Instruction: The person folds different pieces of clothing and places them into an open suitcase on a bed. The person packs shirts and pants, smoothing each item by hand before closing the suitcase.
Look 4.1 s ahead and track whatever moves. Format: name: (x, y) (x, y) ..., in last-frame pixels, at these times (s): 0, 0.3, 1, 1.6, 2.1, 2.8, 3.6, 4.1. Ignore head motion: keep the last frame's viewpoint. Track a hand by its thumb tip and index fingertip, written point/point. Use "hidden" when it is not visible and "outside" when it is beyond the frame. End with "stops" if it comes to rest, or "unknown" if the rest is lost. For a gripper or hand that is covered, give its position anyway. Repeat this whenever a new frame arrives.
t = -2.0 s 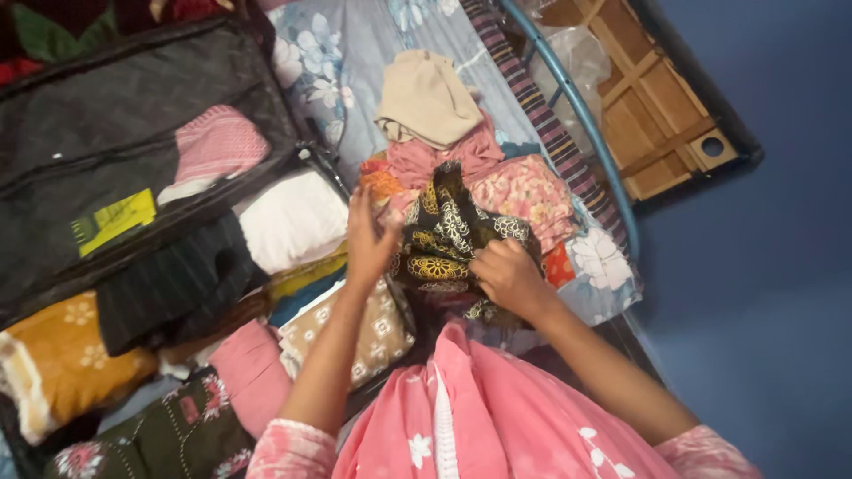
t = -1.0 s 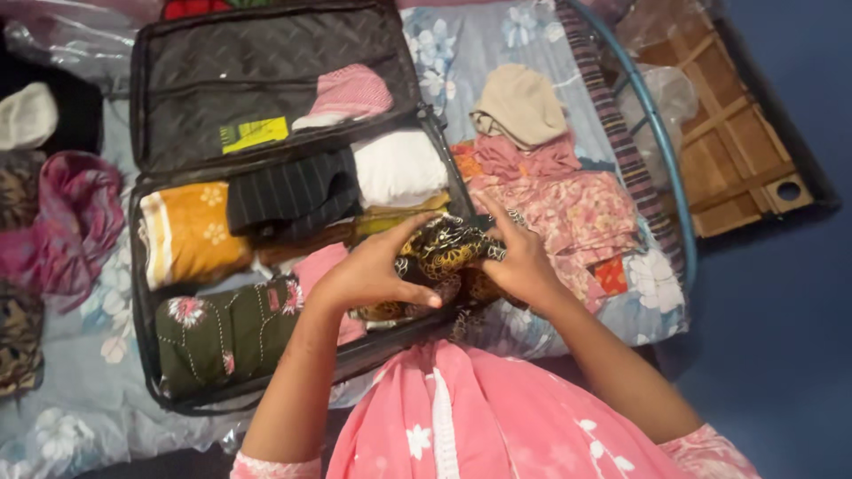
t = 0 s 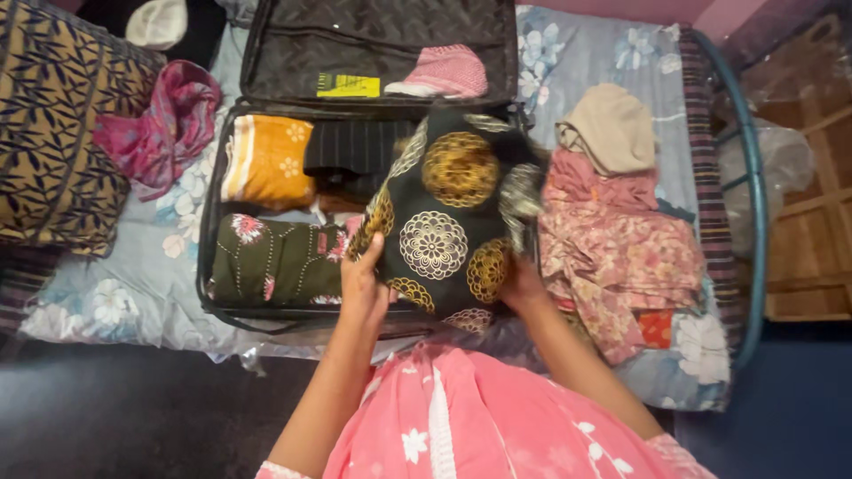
black garment with gold and white medallions: (450, 220) (405, 230) (388, 252) stops
left hand: (381, 234)/(381, 218) (356, 267)/(359, 249) (356, 295)/(350, 290) (396, 253)/(392, 222) (393, 259)/(389, 231) (384, 256)/(381, 228) (383, 237)/(372, 212) (384, 231)/(373, 208)
right hand: (513, 244)/(493, 246) (433, 226)/(445, 202) (403, 265)/(408, 228) (393, 250)/(399, 219) (394, 255)/(396, 228) (389, 257)/(390, 231) (387, 236)/(389, 212) (390, 234)/(394, 211)

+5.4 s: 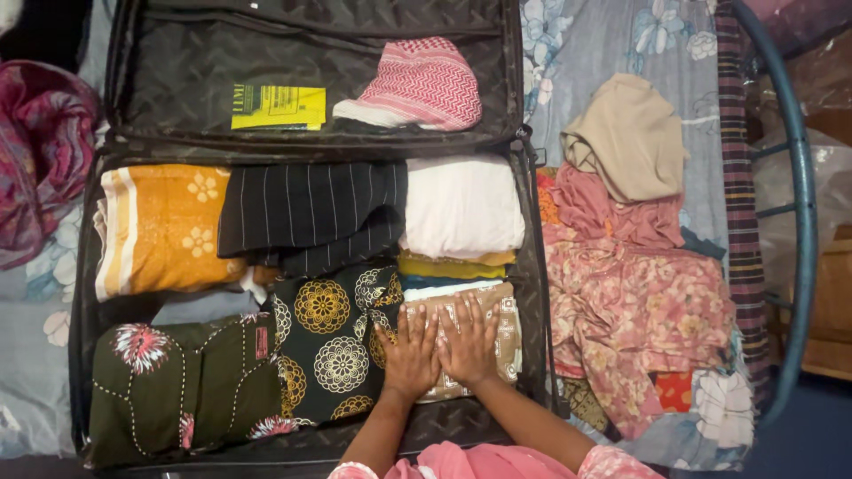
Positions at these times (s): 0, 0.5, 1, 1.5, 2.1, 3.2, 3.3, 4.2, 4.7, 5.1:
pink floral garment: (636, 319) (636, 319) (636, 319) (636, 319) (643, 322) (665, 331) (668, 333) (786, 354) (736, 411) (684, 356)
left hand: (436, 350)/(432, 315) (433, 348)/(430, 315) (444, 372)/(444, 327) (492, 428)/(514, 391) (610, 386)/(614, 364) (723, 375)/(723, 378) (765, 413)/(759, 411) (630, 269)/(636, 285) (837, 311)/outside (797, 347)/(775, 309)
right hand: (439, 340)/(442, 307) (439, 340)/(441, 305) (488, 377)/(490, 342) (498, 427)/(503, 420) (649, 428)/(644, 412) (733, 408)/(717, 395) (737, 388)/(718, 377) outside outside outside/(794, 384)

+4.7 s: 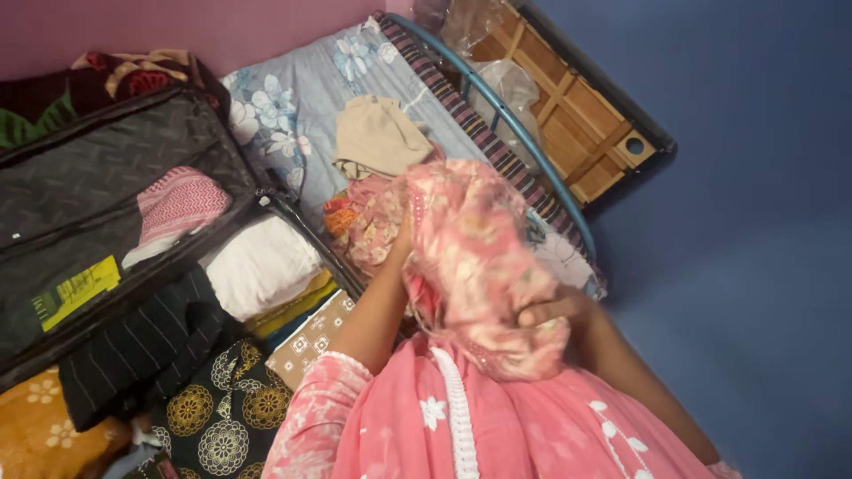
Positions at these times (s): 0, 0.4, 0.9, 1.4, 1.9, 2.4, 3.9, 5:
pink floral garment: (466, 266) (432, 254) (424, 256) (443, 250) (493, 174) (488, 208) (455, 186) (469, 185)
left hand: (429, 173)/(472, 175) (445, 205)/(446, 189) (436, 212)/(413, 194) (394, 226)/(401, 226) (336, 169)/(365, 164) (369, 178)/(364, 149) (293, 122)/(274, 112) (307, 60)/(288, 68)
right hand: (553, 276)/(514, 276) (514, 219)/(469, 227) (480, 233)/(450, 243) (547, 195)/(519, 185) (640, 129)/(605, 100) (635, 131)/(635, 123) (615, 109)/(615, 99) (623, 66)/(630, 38)

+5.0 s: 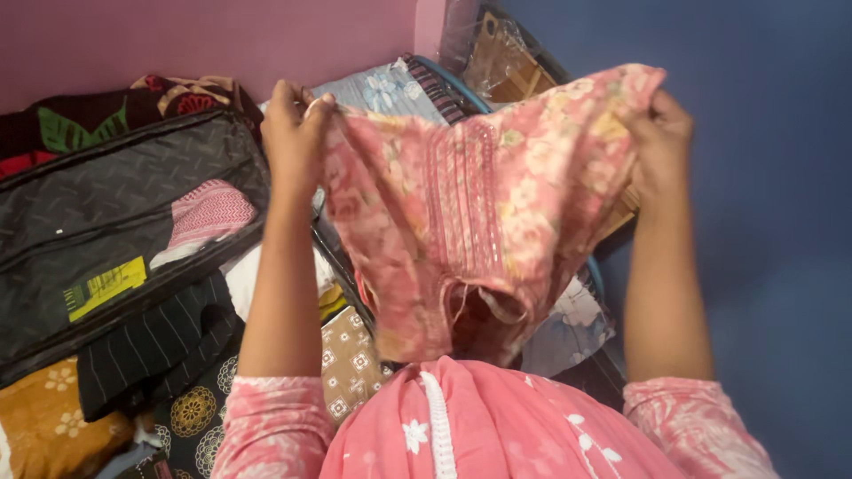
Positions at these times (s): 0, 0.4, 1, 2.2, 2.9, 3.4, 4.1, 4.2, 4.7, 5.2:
pink floral garment: (473, 213) (464, 182) (453, 233) (441, 197) (443, 251) (456, 267) (444, 276) (448, 278) (449, 291) (438, 288)
left hand: (327, 95)/(309, 102) (438, 116)/(426, 82) (500, 153)/(476, 126) (433, 78)/(417, 63) (471, 356)/(480, 326) (481, 372)/(496, 344) (489, 381)/(498, 354) (492, 382)/(498, 353) (451, 361)/(437, 364) (464, 381)/(470, 381)
right hand: (619, 107)/(625, 82) (510, 164)/(521, 142) (507, 166)/(509, 128) (499, 219)/(498, 215) (493, 285)/(488, 289) (484, 267)/(486, 245) (447, 303)/(456, 273) (473, 328)/(477, 302) (507, 351)/(496, 319) (488, 373)/(479, 341)

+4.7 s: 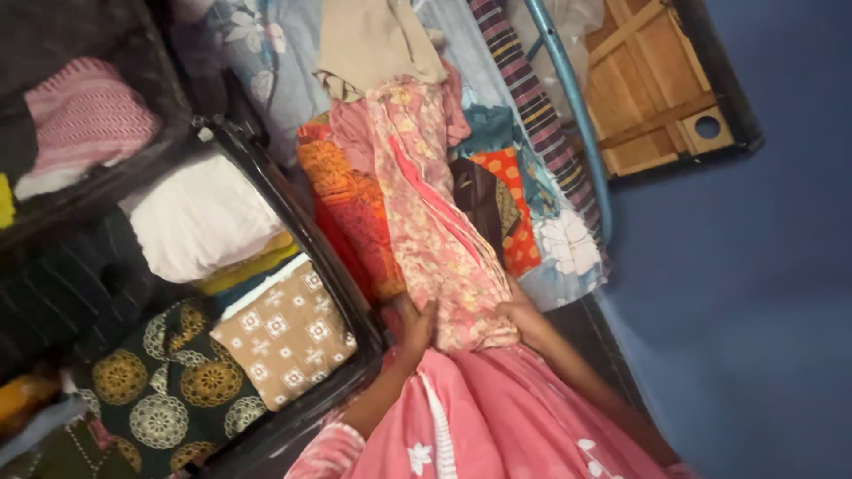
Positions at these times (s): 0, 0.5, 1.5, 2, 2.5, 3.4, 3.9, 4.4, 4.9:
pink floral garment: (442, 224) (430, 224) (424, 244) (476, 237) (448, 301) (481, 298) (464, 197) (438, 297) (468, 317)
left hand: (433, 300)/(418, 297) (444, 325)/(451, 325) (410, 286)/(411, 298) (410, 271)/(444, 221) (445, 287)/(480, 261) (468, 260)/(490, 212) (473, 220)/(485, 175) (388, 238)/(443, 178) (412, 296)/(457, 320)
right hand: (497, 310)/(491, 268) (472, 331)/(467, 295) (452, 305)/(442, 272) (571, 178)/(591, 104) (522, 220)/(499, 213) (604, 256)/(618, 216) (504, 196)/(480, 194) (498, 253)/(461, 236) (535, 288)/(517, 280)

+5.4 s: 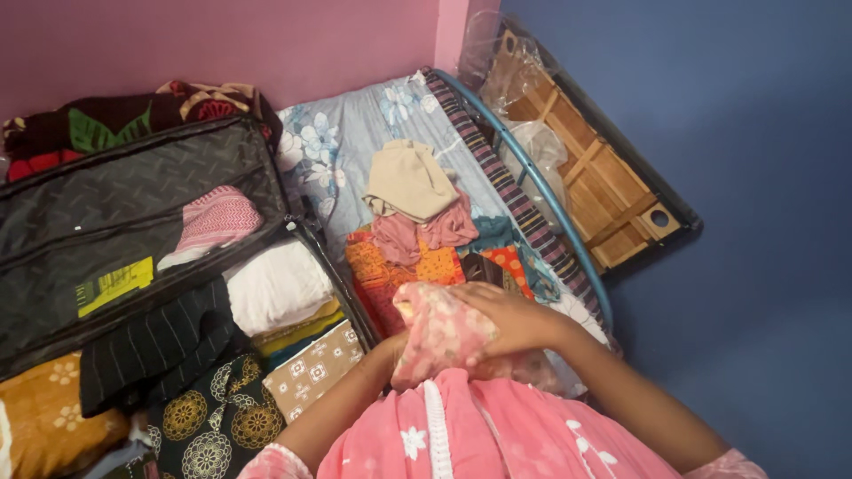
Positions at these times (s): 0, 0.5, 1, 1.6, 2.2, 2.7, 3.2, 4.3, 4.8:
pink floral garment: (459, 335) (467, 335) (451, 258) (356, 302) (291, 337) (275, 330) (305, 373) (296, 375) (296, 375)
left hand: (453, 327)/(478, 342) (407, 288)/(423, 291) (400, 266)/(395, 253) (268, 322)/(275, 300) (245, 381)/(252, 370) (226, 354)/(230, 337) (243, 433)/(241, 422) (301, 382)/(284, 349) (298, 382)/(279, 351)
right hand: (471, 370)/(449, 287) (489, 327)/(482, 310) (498, 243)/(474, 239) (398, 272)/(381, 268) (316, 340)/(313, 329) (266, 342)/(263, 335) (342, 348)/(349, 335) (299, 391)/(291, 346) (301, 386)/(289, 346)

